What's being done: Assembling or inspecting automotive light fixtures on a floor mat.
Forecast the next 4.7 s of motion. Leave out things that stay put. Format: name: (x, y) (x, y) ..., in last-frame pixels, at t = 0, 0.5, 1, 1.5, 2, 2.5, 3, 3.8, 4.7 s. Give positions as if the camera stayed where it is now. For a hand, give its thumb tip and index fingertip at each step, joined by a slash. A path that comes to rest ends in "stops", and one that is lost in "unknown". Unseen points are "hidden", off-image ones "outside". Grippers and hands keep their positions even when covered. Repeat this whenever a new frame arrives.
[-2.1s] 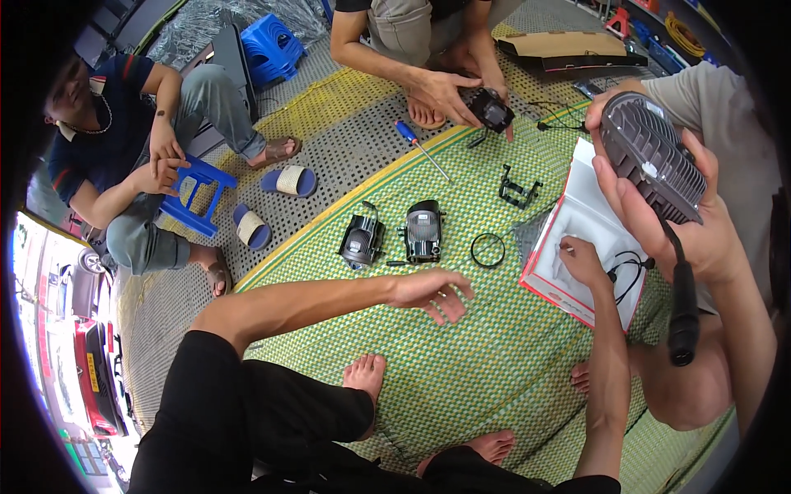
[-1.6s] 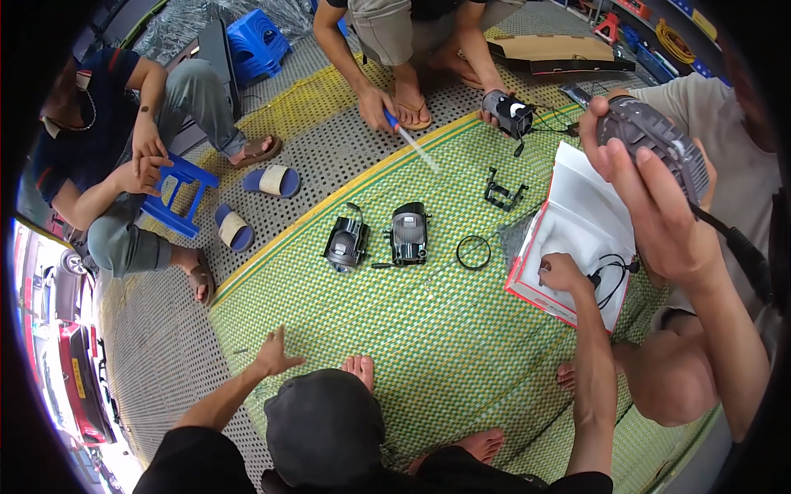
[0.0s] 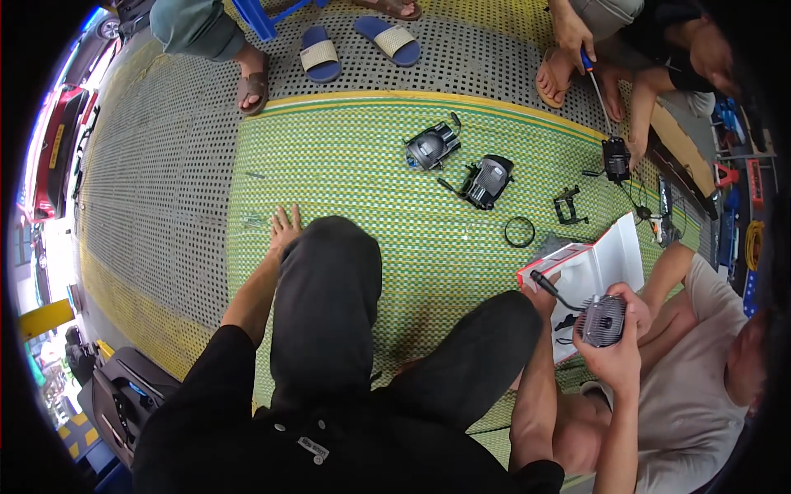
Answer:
left hand: (309, 234)/(293, 204) (310, 264)/(297, 205) (310, 263)/(297, 204) (338, 227)/(306, 183) (344, 223)/(308, 182) (321, 196)/(301, 176) (304, 182)/(282, 180) (291, 179)/(272, 183) (313, 183)/(292, 173)
right hand: (524, 284)/(557, 273) (541, 298)/(558, 288) (533, 306)/(548, 300) (545, 304)/(551, 297) (541, 368)/(549, 354) (506, 335)/(523, 315) (500, 325)/(517, 308) (495, 327)/(514, 311) (499, 323)/(512, 311)

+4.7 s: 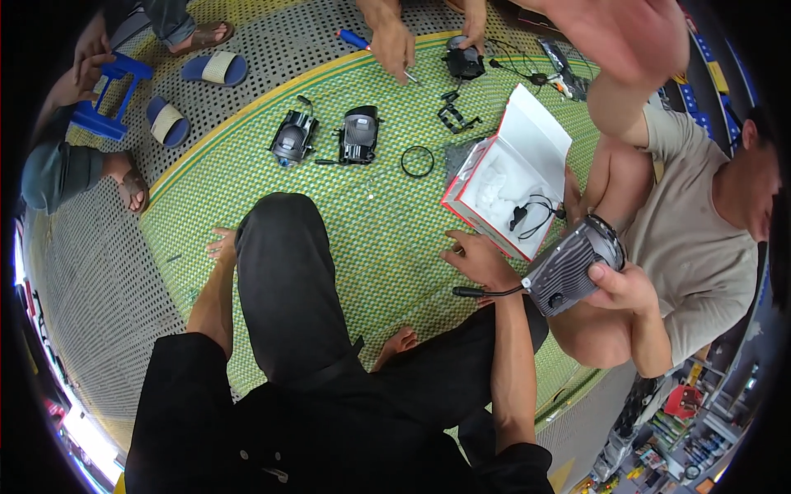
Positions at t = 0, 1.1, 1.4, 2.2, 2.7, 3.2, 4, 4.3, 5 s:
black projector fog light with mounting bracket: (358, 136) (358, 136) (358, 136) (358, 134) (355, 134) (355, 130) (359, 151) (389, 178) (414, 193)
left hand: (229, 230)/(207, 234) (216, 239)/(199, 250) (235, 237)/(216, 241) unknown
right hand: (442, 256)/(450, 238) (437, 252)/(444, 235) (391, 209)/(403, 203) (372, 152)/(376, 169) (361, 151)/(374, 165) (340, 148)/(370, 152) (398, 129)/(370, 161) (422, 165)/(393, 188) (459, 198)/(439, 238)

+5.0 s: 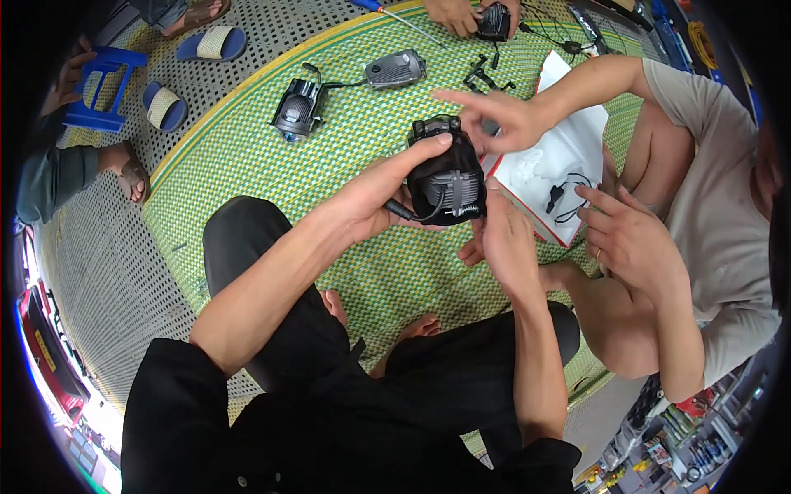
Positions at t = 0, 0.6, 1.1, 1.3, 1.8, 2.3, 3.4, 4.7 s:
black projector fog light with mounting bracket: (445, 173) (451, 189) (448, 182) (447, 183) (446, 182) (441, 190) (430, 207) (438, 198)
left hand: (443, 138)/(455, 163) (447, 134)/(467, 168) (447, 137)/(463, 161) (445, 142)/(458, 168) (450, 142)/(462, 174) (456, 151)/(453, 205) (451, 174)/(446, 213) (452, 167)/(449, 205)
right hand: (498, 177)/(472, 224) (502, 205)/(493, 230) (503, 204)/(487, 257) (498, 206)/(490, 252) (488, 235)/(490, 232) (489, 239)/(482, 262) (477, 259)/(466, 269) (475, 259)/(467, 281)

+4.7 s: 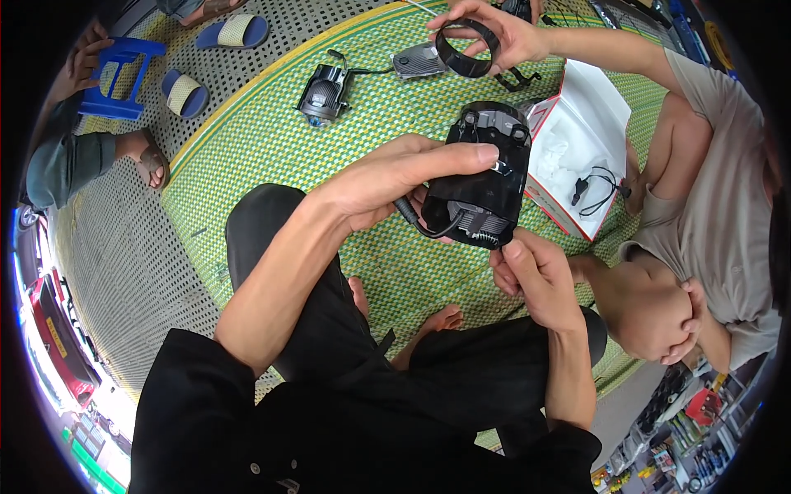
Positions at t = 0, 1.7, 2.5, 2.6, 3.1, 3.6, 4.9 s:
black projector fog light with mounting bracket: (480, 175) (484, 198) (508, 178) (515, 181) (535, 213) (510, 176) (524, 188)
left hand: (490, 148)/(483, 188) (501, 168)/(485, 211) (522, 194)/(508, 174) (525, 230)/(506, 145) (520, 276)/(523, 161) (519, 181)/(523, 173) (540, 238)/(531, 164)
right hand: (507, 245)/(497, 268) (503, 263)/(510, 259) (532, 243)/(526, 251) (535, 225)/(514, 247) (546, 212)/(535, 213) (555, 214)/(553, 238) (567, 215)/(557, 234)

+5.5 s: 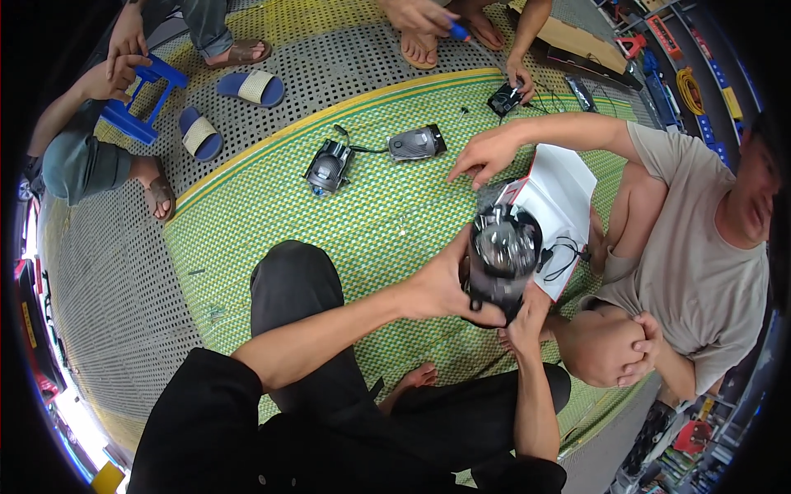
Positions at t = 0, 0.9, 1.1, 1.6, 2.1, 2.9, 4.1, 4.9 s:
black projector fog light with mounting bracket: (501, 262) (490, 267) (485, 266) (482, 264) (458, 264) (441, 261) (442, 279) (449, 265)
left hand: (502, 322)/(503, 234) (499, 322)/(500, 241) (496, 317)/(494, 242) (467, 327)/(503, 250) (453, 206)/(474, 230) (452, 207)/(463, 233) (456, 194)/(465, 223) (470, 206)/(473, 227)
right hand: (525, 282)/(517, 299) (520, 284)/(515, 306) (512, 283)/(510, 312) (509, 285)/(501, 312) (496, 299)/(499, 308) (470, 293)/(470, 315) (470, 302)/(474, 285) (469, 310)/(473, 296)

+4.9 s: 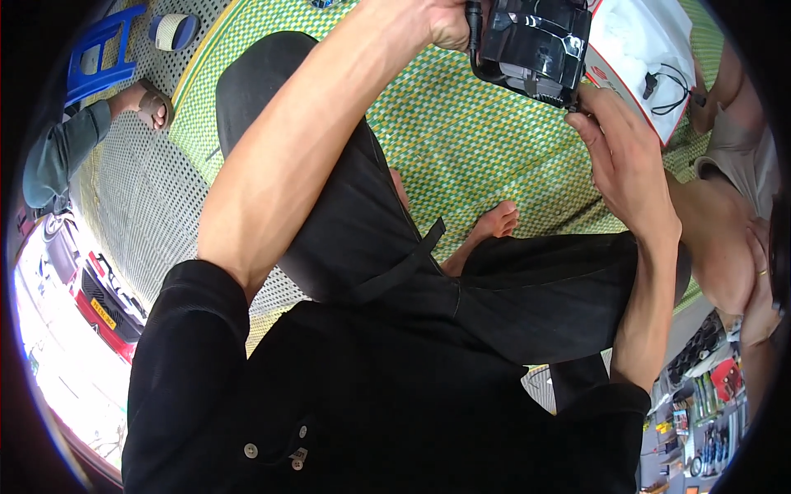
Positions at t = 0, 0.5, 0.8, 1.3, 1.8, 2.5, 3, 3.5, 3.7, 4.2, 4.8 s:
left hand: outside outside outside outside/(565, 3) outside/(566, 4) outside/(566, 17) outside/(558, 25) outside/(567, 5) outside/(560, 9) outside/(576, 19) outside/(572, 18)
right hand: (576, 121)/(579, 99) (586, 88)/(573, 124) (591, 89)/(575, 124) (569, 120)/(569, 127) (564, 105)/(555, 138) (561, 106)/(560, 150) (559, 114)/(554, 117) (561, 110)/(560, 112) (567, 108)/(567, 90) (573, 102)/(566, 124) (580, 98)/(567, 104)

